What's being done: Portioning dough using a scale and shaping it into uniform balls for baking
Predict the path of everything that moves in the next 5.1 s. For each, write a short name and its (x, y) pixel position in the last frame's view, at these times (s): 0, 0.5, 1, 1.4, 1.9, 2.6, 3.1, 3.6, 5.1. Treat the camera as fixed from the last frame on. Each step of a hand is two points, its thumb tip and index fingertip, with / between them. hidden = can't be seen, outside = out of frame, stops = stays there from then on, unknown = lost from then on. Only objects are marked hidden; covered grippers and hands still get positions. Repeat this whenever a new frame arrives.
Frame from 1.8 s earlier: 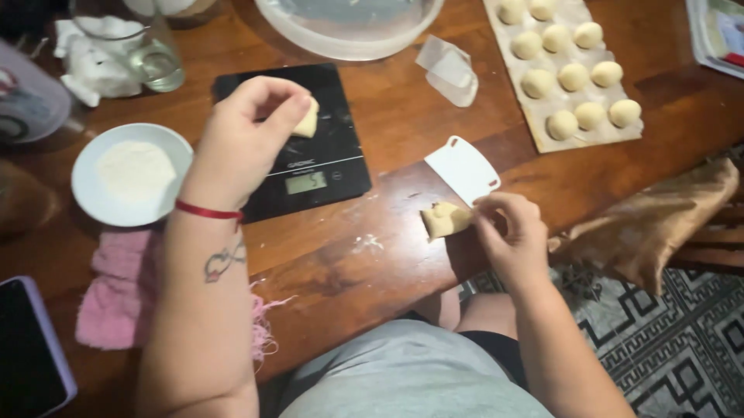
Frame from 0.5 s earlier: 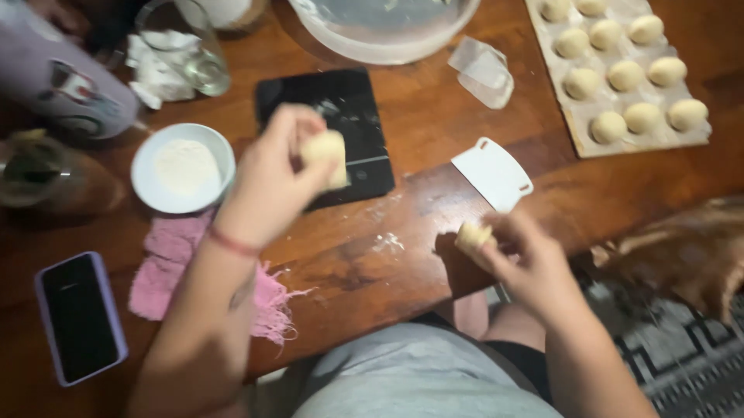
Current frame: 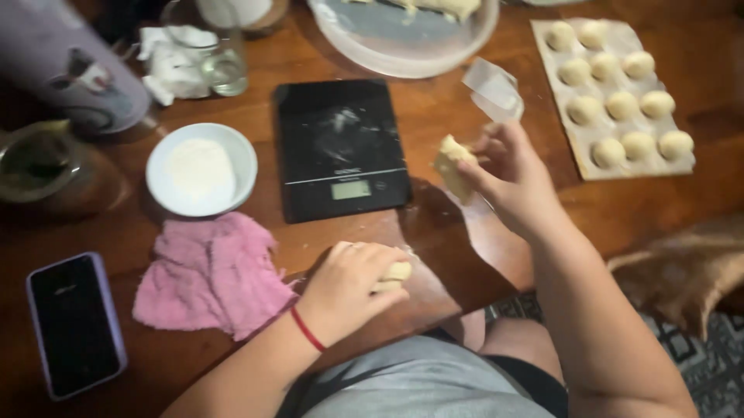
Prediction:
dough portion: (394, 275) (382, 276) (368, 263) (418, 241) (369, 294) (398, 271) (404, 265) (398, 260) (408, 260)
dough portion: (455, 167) (341, 129) (347, 120) stops
left hand: (405, 294)/(404, 264) (403, 298)/(390, 251) (397, 329)/(391, 303) (288, 243)/(312, 235) (293, 212)/(319, 218) (396, 277)/(396, 248) (391, 265)/(377, 238) (410, 294)/(406, 250) (394, 265)/(384, 240)
right hand: (460, 165)/(477, 143) (337, 114)/(334, 120) (379, 276)/(362, 246) (422, 254)/(424, 231) (385, 305)/(373, 285) (421, 257)/(410, 254) (411, 294)/(422, 263) (410, 290)/(409, 272) (418, 286)/(427, 261)

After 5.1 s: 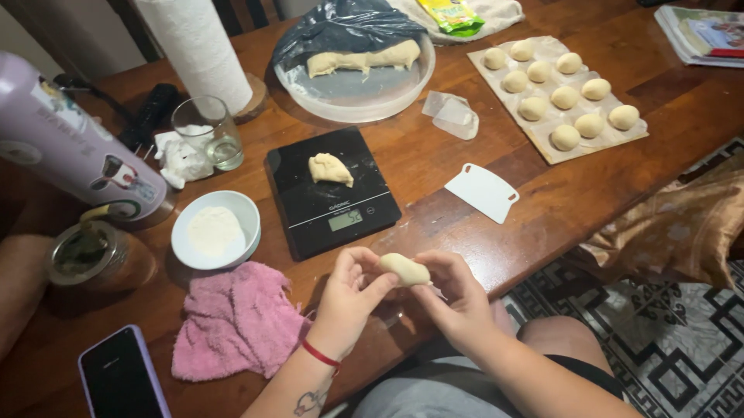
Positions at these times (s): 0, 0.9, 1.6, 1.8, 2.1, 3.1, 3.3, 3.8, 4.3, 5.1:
dough portion: (405, 269) (391, 281) (396, 264) (395, 265) (384, 274) (400, 274) (396, 266) (388, 281) (398, 286) (388, 298)
left hand: (395, 278)/(381, 259) (392, 281)/(401, 273) (381, 275)/(380, 256) (391, 288)/(384, 254) (388, 280)/(390, 266) (391, 280)/(389, 256) (384, 277)/(375, 255) (393, 282)/(399, 273) (400, 286)/(408, 278) (385, 267)/(406, 274)
right hand: (416, 288)/(419, 264) (399, 297)/(412, 275) (423, 279)/(423, 260) (420, 280)/(417, 266) (410, 298)/(410, 269) (421, 274)/(419, 261) (419, 282)/(424, 252) (403, 300)/(421, 275) (411, 288)/(416, 275) (403, 303)/(402, 280)

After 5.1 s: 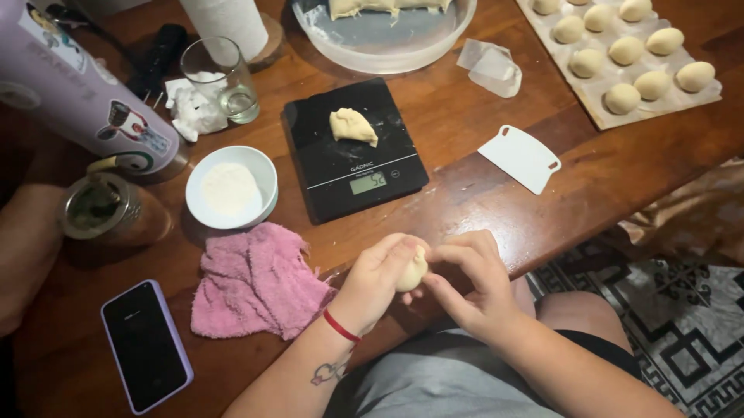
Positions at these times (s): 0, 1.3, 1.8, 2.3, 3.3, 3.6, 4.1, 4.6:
dough portion: (410, 269) (401, 258) (415, 281) (449, 261) (434, 256) (447, 269) stops
left hand: (408, 237)/(430, 245) (390, 239)/(423, 219) (420, 260)/(437, 244) (361, 252)/(374, 191) (363, 225)/(372, 203) (375, 226)/(377, 202) (378, 229)/(381, 207) (379, 230)/(384, 209)
right hand: (427, 277)/(428, 253) (404, 280)/(392, 248) (425, 262)/(395, 274) (448, 283)/(437, 247) (429, 266)/(418, 232) (478, 263)/(471, 249) (470, 245)/(476, 243) (456, 241)/(460, 237)

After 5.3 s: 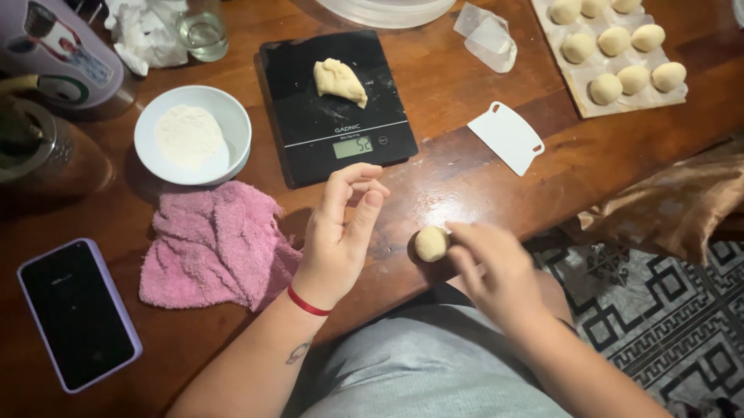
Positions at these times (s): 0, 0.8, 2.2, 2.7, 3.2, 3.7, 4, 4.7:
dough portion: (431, 243) hidden (646, 15) outside outside stops
right hand: (448, 249)/(443, 225) (409, 253)/(398, 215) (643, 26)/outside outside outside (481, 99)/(485, 95) (397, 100)/(398, 86) (398, 100)/(400, 95)

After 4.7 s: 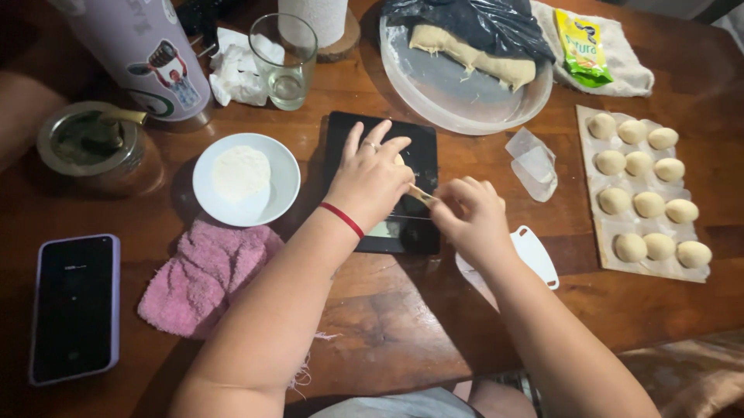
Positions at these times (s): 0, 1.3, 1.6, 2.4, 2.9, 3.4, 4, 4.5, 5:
dough portion: (399, 163) (385, 173) (385, 173) (390, 175) (396, 172) (407, 173) (461, 301) (463, 316) (477, 312)
small dough scrap: (428, 200) hidden hidden hidden (478, 278) (469, 270) stops
left hand: (407, 186)/(408, 179) (372, 159)/(386, 146) (355, 155)/(371, 140) (392, 185)/(393, 159) (387, 186)/(395, 156) (391, 153)/(399, 146) (459, 300)/(460, 267) (455, 305)/(461, 282) (458, 308)/(471, 292)
right hand: (435, 208)/(439, 204) (458, 311)/(455, 302) (450, 303)/(446, 287) (449, 246)/(447, 237) (483, 294)/(487, 287) (485, 312)/(484, 302) (474, 318)/(471, 299) (481, 328)/(477, 310) (470, 339)/(486, 326)

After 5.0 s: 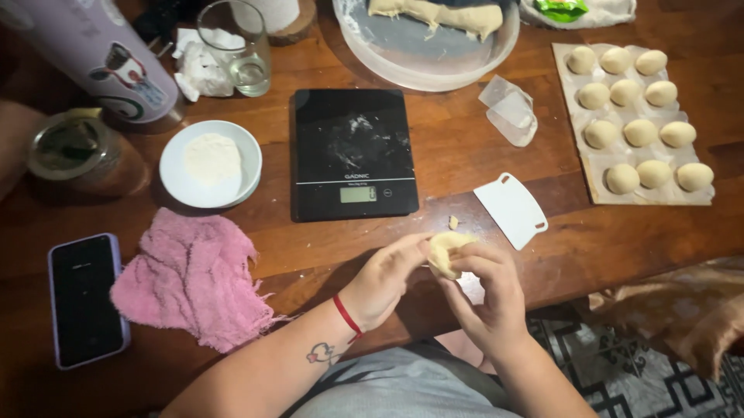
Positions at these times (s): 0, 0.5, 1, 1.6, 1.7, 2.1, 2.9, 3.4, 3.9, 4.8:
dough portion: (449, 251) (424, 255) (426, 264) (446, 252) (446, 251) (426, 264) (441, 262) (443, 254) (432, 268) (449, 249)
left hand: (429, 250)/(447, 236) (428, 244)/(444, 242) (428, 247)/(437, 224) (433, 247)/(431, 228) (442, 254)/(444, 229) (436, 259)/(450, 245) (439, 259)/(441, 245) (452, 273)/(446, 236) (432, 250)/(447, 244) (440, 252)/(440, 232)
right hand: (447, 278)/(458, 263) (425, 288)/(447, 268) (427, 287)/(436, 256) (451, 274)/(456, 251) (450, 275)/(453, 256) (422, 302)/(445, 269) (460, 267)/(458, 246) (453, 273)/(458, 256) (436, 287)/(442, 264) (465, 263)/(471, 244)

